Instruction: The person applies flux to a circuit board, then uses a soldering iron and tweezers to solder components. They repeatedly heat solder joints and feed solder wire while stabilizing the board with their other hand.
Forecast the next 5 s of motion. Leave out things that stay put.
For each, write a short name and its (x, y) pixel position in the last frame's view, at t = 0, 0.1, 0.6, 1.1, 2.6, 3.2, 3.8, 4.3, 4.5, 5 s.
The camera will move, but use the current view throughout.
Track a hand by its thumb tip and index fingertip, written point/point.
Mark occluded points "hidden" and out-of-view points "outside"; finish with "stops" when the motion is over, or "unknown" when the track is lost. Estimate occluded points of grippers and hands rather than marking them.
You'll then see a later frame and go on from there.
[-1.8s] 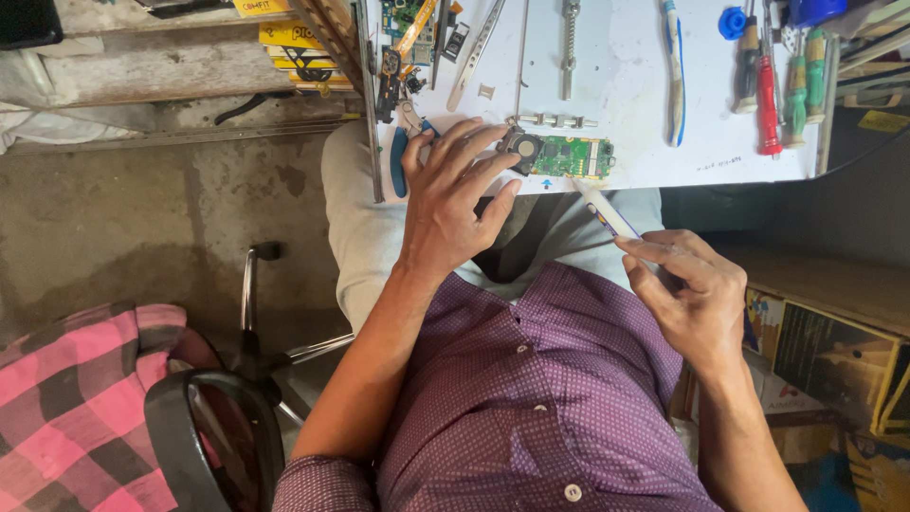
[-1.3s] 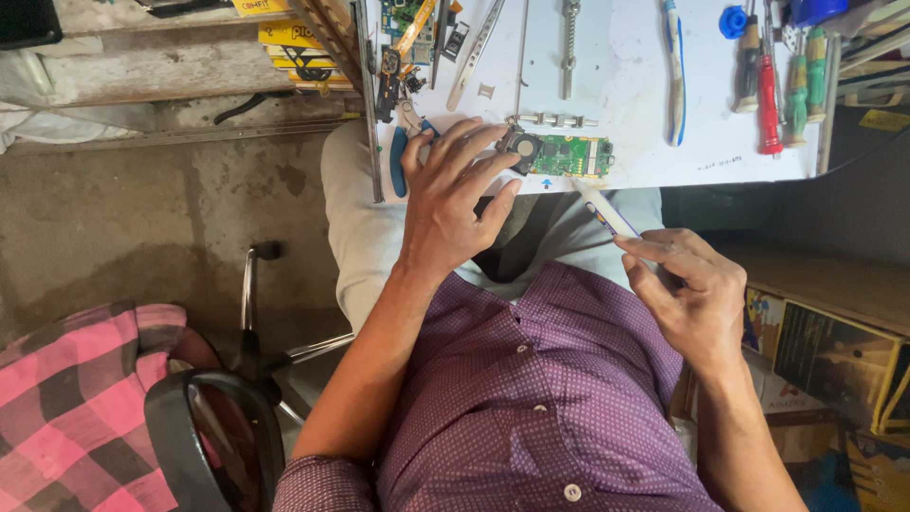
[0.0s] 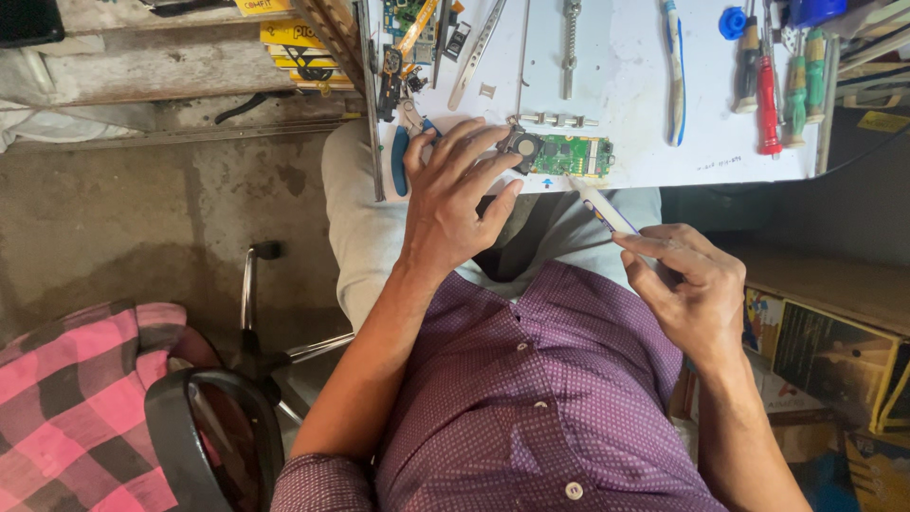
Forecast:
flux syringe with blue label: (610, 219) (609, 218) (610, 217) (609, 212) (618, 202) (613, 200) (618, 189) (615, 187) (619, 187) (708, 146)
right hand: (626, 256)/(622, 234) (626, 255)/(621, 233) (627, 254)/(623, 232) (626, 250)/(622, 228) (634, 241)/(629, 216) (633, 240)/(626, 215) (632, 230)/(627, 204) (633, 229)/(627, 201) (638, 230)/(631, 205) (722, 183)/(734, 163)

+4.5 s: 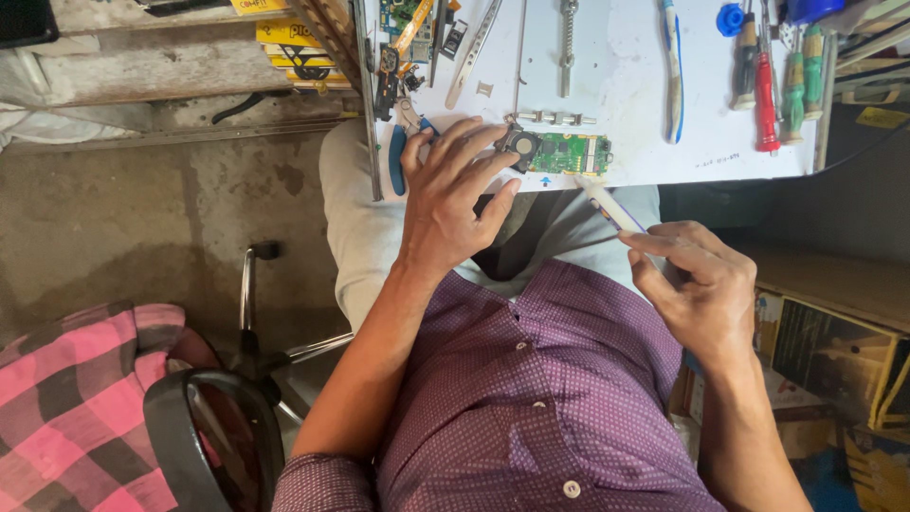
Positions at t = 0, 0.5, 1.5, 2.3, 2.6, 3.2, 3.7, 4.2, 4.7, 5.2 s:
flux syringe with blue label: (619, 215) (707, 176) (727, 18) (727, 30) stops
left hand: (514, 184)/(511, 159) (507, 190)/(506, 164) (460, 127)/(459, 108) (504, 228)/(503, 212) (521, 231)/(518, 223) (503, 278)/(502, 271) (523, 234)/(516, 214) (483, 212)/(473, 181) (382, 215)/(360, 192) (353, 280)/(337, 269)
right hand: (638, 256)/(630, 232) (722, 213)/(733, 192) (739, 104)/(741, 80) (685, 203)/(697, 193) (687, 204)/(697, 194) (728, 212)/(738, 202) outside outside outside outside

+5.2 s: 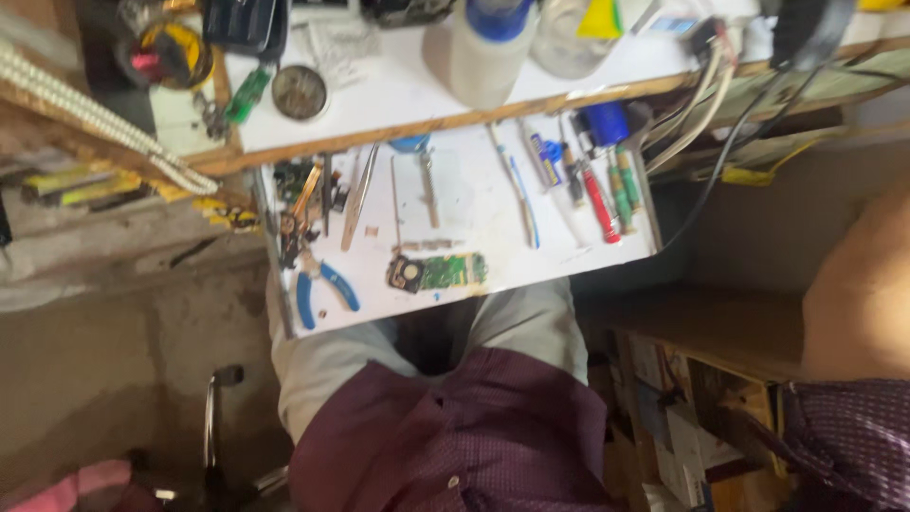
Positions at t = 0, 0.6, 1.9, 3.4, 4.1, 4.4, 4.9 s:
yellow soldering iron: hidden hidden (646, 297) (644, 279) (640, 278) (637, 280) (588, 311)
thin dark metal file: (327, 193) (327, 193) (327, 193) hidden hidden hidden (345, 264)
left hand: (309, 392)/(294, 384) (309, 403)/(303, 398) (269, 397)/(283, 392) (338, 147)/(325, 156) (341, 141)/(328, 150) (338, 143)/(328, 150) (341, 274)/(337, 256)
right hand: (870, 177)/(885, 178) (824, 257)/(840, 259) (658, 320)/(689, 300) (645, 282)/(655, 278) (640, 281)/(650, 278) (635, 282)/(645, 281) (568, 309)/(596, 302)

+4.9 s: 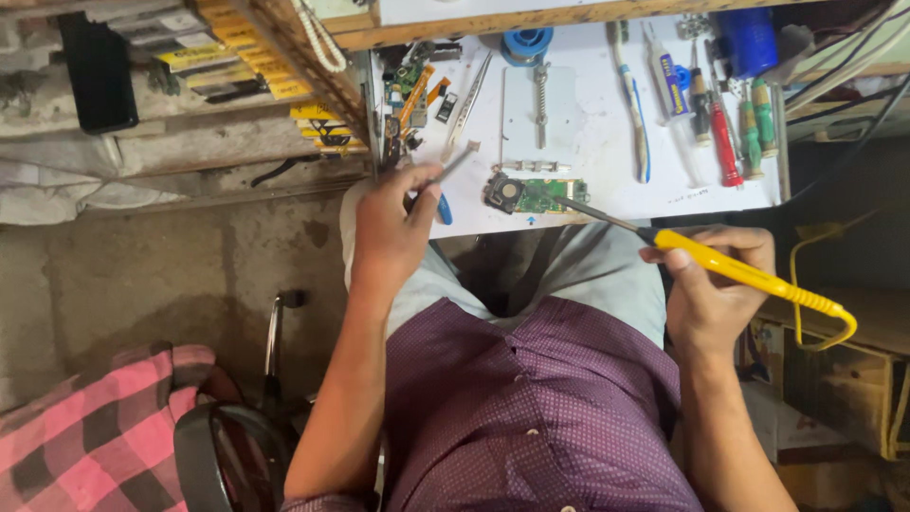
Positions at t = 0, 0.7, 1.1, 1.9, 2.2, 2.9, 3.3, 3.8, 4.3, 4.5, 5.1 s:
yellow soldering iron: (697, 252) (565, 261) (560, 266) (561, 259) (554, 271) (554, 262) (553, 269) (589, 249) (575, 262) (564, 257) (555, 250)
thin dark metal file: (445, 171) (435, 206) (434, 206) (435, 206) (436, 205) (435, 206) (435, 207) (435, 208) (433, 199) stops
left hand: (437, 184)/(435, 165) (429, 217)/(424, 212) (429, 216)/(424, 211) (428, 217)/(423, 214) (427, 217)/(422, 214) (428, 218)/(425, 215) (428, 218)/(425, 216) (425, 231)/(418, 214) (418, 210)/(415, 209) stops
right hand: (675, 247)/(707, 244) (543, 256)/(551, 241) (536, 260)/(543, 247) (535, 259)/(544, 245) (533, 261)/(539, 245) (527, 264)/(531, 249) (524, 267)/(531, 251) (567, 241)/(580, 232) (550, 254)/(559, 240) (541, 253)/(547, 238) (529, 248)/(538, 236)

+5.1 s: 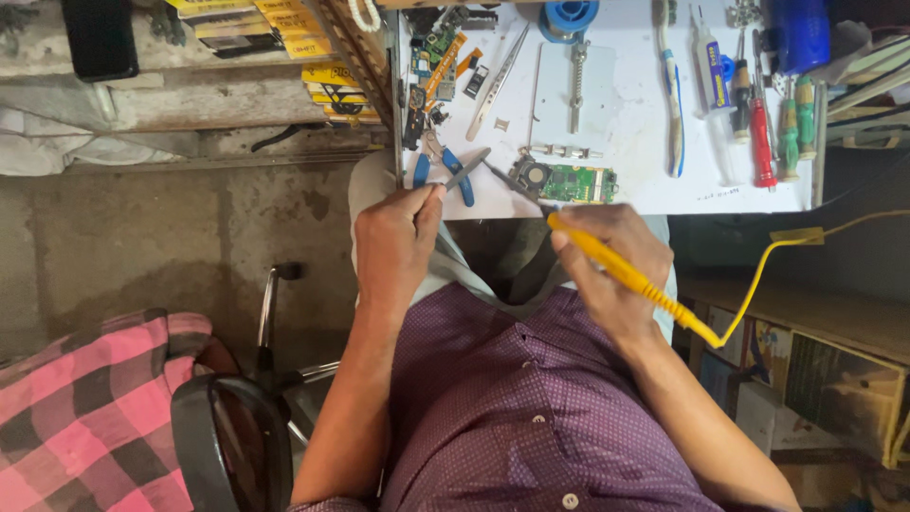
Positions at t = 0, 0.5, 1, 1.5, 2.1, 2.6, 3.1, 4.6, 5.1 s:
yellow soldering iron: (583, 240) (576, 249) (588, 233) (570, 254) (572, 247) (580, 246) (622, 225) (565, 256) (581, 234)
right hand: (556, 237)/(567, 225) (555, 238)/(563, 224) (557, 232)/(565, 216) (549, 240)/(558, 226) (551, 237)/(560, 225) (552, 237)/(560, 223) (595, 212)/(608, 203) (544, 237)/(552, 225) (548, 231)/(556, 218)

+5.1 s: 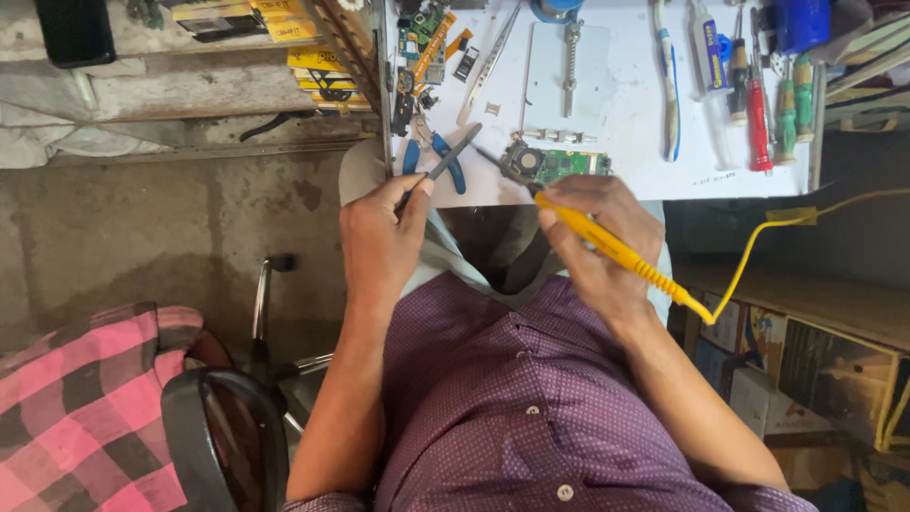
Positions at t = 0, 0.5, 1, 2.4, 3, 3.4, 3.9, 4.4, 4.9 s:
yellow soldering iron: (574, 220) (563, 233) (759, 207) (804, 206) (738, 67) (723, 65) (710, 68) (693, 51) (743, 73)
thin dark metal file: (445, 159) (444, 159) (433, 116) (478, 45) hidden hidden hidden hidden hidden
left hand: (426, 184)/(421, 172) (426, 182)/(422, 172) (418, 157)/(410, 158) (493, 79)/(475, 69) outside outside (563, 4)/outside stops
right hand: (540, 217)/(549, 205) (540, 217)/(551, 204) (734, 198)/(765, 185) (787, 198)/(798, 193) (708, 43)/(741, 38) (688, 33)/(719, 26) (674, 43)/(703, 34) (656, 42)/(677, 35) (709, 44)/(740, 40)

